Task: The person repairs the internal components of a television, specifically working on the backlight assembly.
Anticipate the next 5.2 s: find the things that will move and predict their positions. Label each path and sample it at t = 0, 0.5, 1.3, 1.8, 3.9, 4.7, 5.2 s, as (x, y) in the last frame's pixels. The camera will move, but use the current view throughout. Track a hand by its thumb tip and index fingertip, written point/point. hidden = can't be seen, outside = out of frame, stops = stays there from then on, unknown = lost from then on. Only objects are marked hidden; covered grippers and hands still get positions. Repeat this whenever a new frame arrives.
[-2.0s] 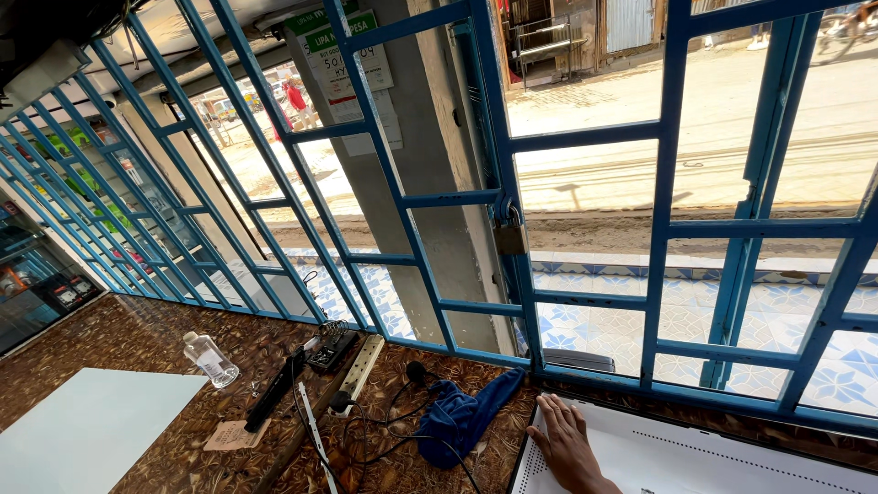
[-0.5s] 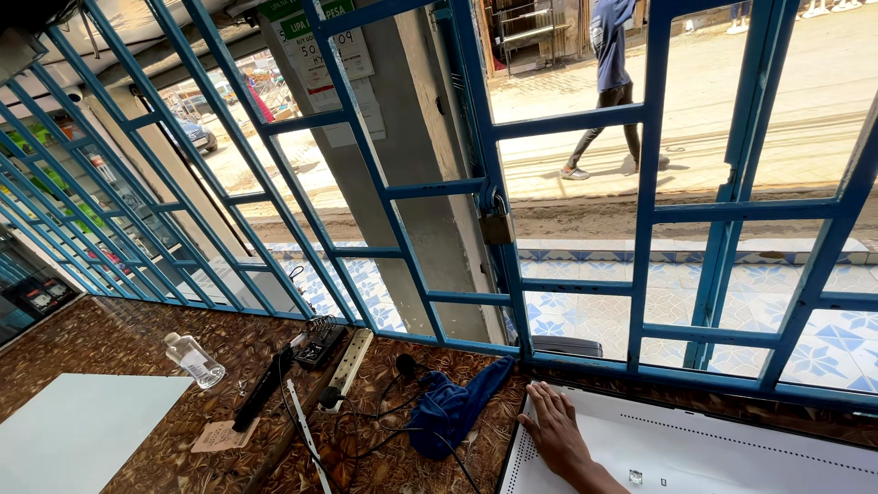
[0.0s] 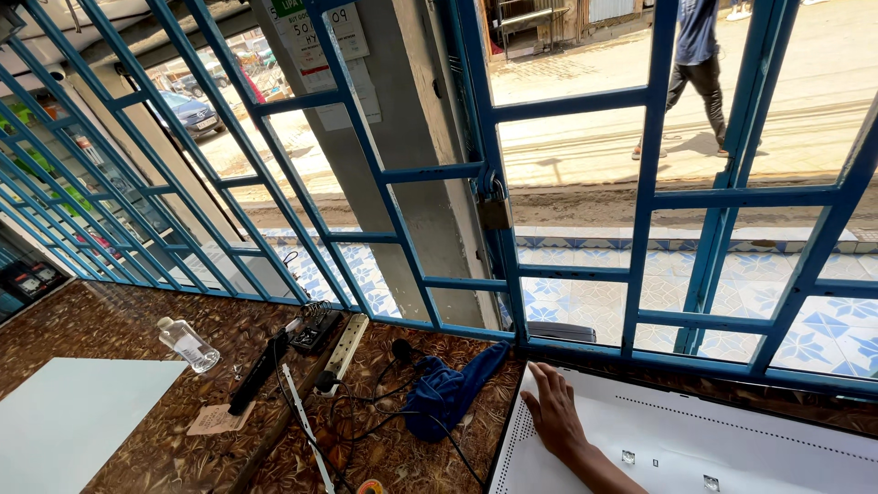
right hand: (523, 393)/(528, 365) (509, 451)/(503, 411) outside outside unknown

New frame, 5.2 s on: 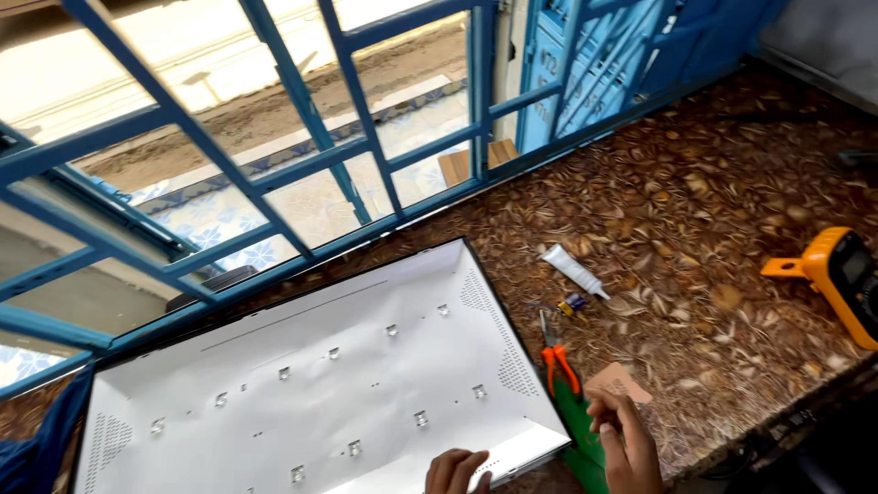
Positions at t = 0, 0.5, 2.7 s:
left hand: (488, 469)/(487, 454) (570, 452)/(562, 442) (562, 450)/(563, 440)
right hand: (604, 419)/(583, 396) (592, 435)/(571, 412) (593, 433)/(578, 405)

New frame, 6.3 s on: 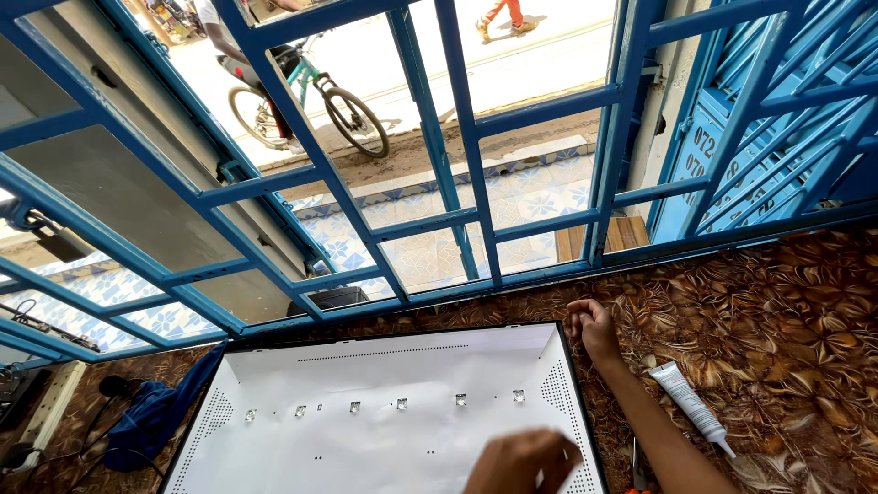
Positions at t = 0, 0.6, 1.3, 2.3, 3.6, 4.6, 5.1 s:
white perforated reflector sheet: (377, 432) (386, 406) (394, 401) (402, 394) (406, 394) (407, 392) (440, 400)
left hand: (574, 432)/(545, 455) (534, 304)/(544, 301) (544, 331)/(545, 330) (554, 331)/(553, 328) (558, 332)/(554, 329) (563, 327)/(554, 328) (565, 326)/(563, 329)
right hand: (582, 315)/(568, 310) (586, 296)/(571, 302) (584, 299)/(569, 307) (587, 300)/(571, 310) (589, 301)/(571, 311) (590, 300)/(572, 311) (616, 342)/(594, 323)

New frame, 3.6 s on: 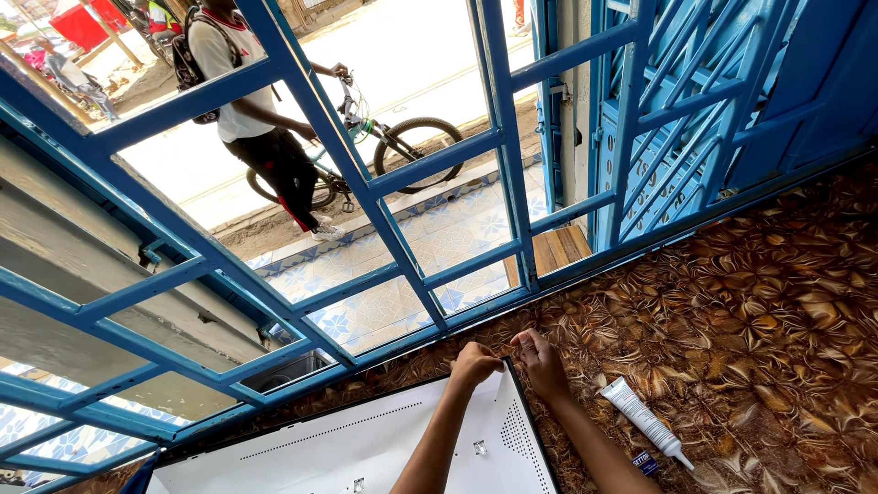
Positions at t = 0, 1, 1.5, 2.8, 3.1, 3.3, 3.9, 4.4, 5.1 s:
white perforated reflector sheet: (357, 473) (358, 471) (393, 472) outside outside outside outside outside outside
right hand: (524, 335)/(509, 348) (524, 333)/(511, 347) (559, 370)/(535, 354) unknown

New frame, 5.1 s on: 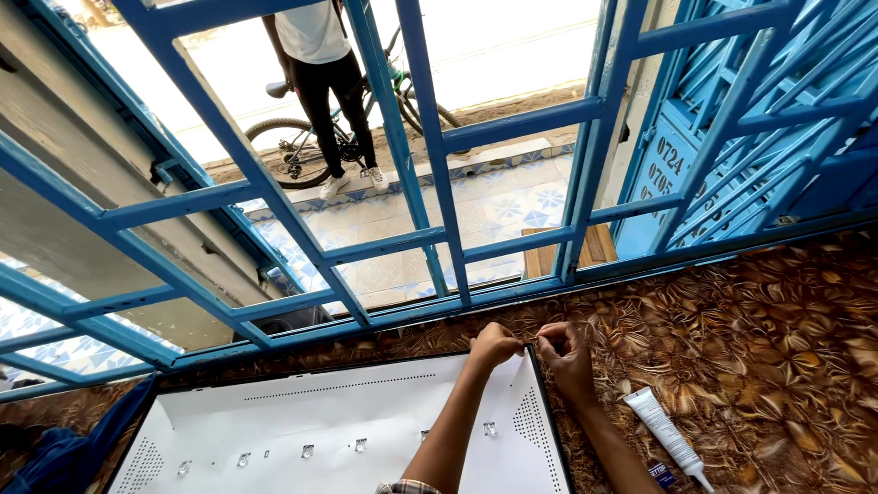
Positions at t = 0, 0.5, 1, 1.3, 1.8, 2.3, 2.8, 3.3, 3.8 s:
white perforated reflector sheet: (336, 460) (337, 458) (338, 457) (337, 455) (339, 448) stops
right hand: (538, 340)/(540, 336) (532, 341)/(529, 322) (538, 337)/(526, 322) (532, 340)/(528, 328) (535, 338)/(524, 333) (532, 338)/(523, 325) (531, 340)/(525, 329) stops

